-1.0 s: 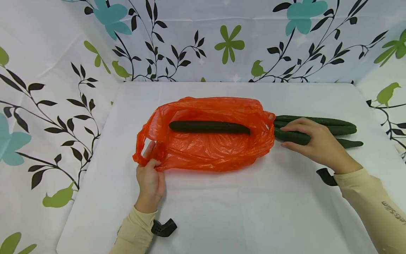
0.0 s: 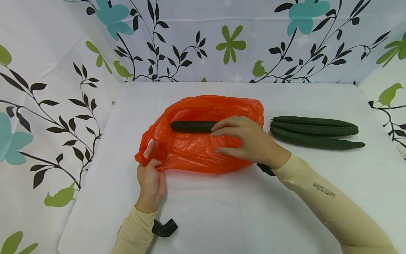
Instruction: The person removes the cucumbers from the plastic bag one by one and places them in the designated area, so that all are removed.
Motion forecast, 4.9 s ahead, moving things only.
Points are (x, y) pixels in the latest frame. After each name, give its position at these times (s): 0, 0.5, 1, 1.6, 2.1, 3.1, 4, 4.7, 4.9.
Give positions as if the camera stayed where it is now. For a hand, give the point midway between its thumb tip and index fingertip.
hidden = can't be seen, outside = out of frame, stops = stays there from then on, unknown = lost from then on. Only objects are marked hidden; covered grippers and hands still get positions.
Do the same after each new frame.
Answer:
dark green cucumber: (207, 127) (207, 127) (207, 127) (207, 127) (209, 127) (209, 131) (209, 138) (202, 151) (196, 152)
orange-red plastic bag: (204, 138) (204, 140) (204, 139) (205, 138) (205, 139) (207, 142) (209, 146) (209, 139) (208, 139)
right hand: (211, 145) (196, 141) (200, 133) (209, 128) (214, 128) (218, 132) (222, 139) (217, 148) (214, 149)

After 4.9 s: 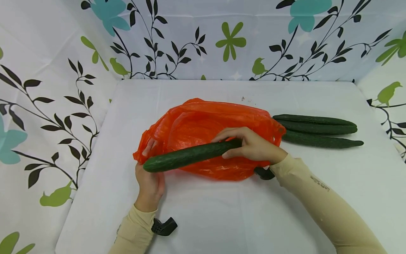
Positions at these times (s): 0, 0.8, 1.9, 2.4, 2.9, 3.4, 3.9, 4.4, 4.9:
dark green cucumber: (198, 153) (208, 114) (320, 104) (312, 128) (312, 146) stops
orange-red plastic bag: (208, 138) (206, 144) (201, 144) stops
left hand: (150, 144) (148, 150) (136, 151) (138, 149) (139, 149) (139, 148) (138, 148) (138, 145) (99, 120)
right hand: (214, 148) (230, 129) (319, 123) (327, 136) (323, 150) (322, 152) (323, 152) (324, 153) (317, 150)

